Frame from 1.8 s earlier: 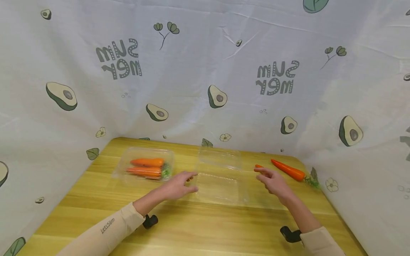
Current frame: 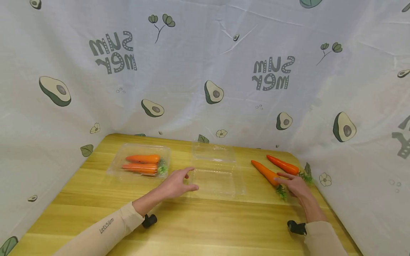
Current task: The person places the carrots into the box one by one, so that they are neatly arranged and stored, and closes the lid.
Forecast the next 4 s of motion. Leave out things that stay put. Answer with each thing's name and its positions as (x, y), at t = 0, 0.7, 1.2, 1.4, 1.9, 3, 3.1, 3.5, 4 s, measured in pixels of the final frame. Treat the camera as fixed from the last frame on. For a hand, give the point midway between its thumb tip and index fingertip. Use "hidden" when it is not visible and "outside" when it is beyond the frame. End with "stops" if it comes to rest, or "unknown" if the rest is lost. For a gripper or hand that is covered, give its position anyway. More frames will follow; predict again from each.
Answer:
orange carrot with green leaves: (268, 175) (268, 174) (269, 174) (268, 173) (262, 164) (223, 167) (222, 167) (217, 171) (215, 171)
right hand: (284, 177) (286, 180) (286, 180) (286, 178) (279, 169) (238, 168) (235, 169) (231, 173) (232, 175)

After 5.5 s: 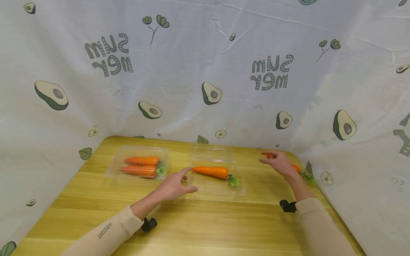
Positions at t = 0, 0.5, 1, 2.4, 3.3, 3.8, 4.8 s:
red-orange carrot with green leaves: (294, 167) (294, 167) (294, 167) (285, 167) (282, 163) (280, 162) (246, 168)
right hand: (268, 157) (290, 159) (299, 163) (303, 172) unknown

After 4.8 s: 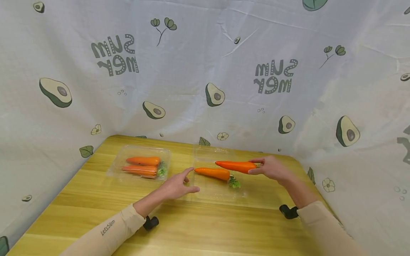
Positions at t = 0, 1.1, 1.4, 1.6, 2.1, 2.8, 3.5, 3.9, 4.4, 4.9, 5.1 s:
red-orange carrot with green leaves: (240, 167) (216, 180) stops
left hand: (203, 178) (204, 179) (204, 179) (204, 179) (204, 167) (207, 161) (205, 150) (204, 141) (204, 151) (201, 165) (198, 170)
right hand: (256, 168) (231, 181) (232, 185) (231, 187) (231, 177) (244, 162) (246, 157) (250, 153) (253, 158) (254, 172) (254, 177)

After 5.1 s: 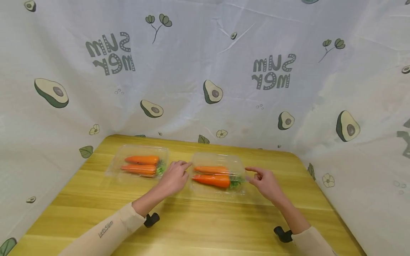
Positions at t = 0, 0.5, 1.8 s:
left hand: (197, 168) (199, 174) (202, 188)
right hand: (253, 174) (254, 179) (249, 192)

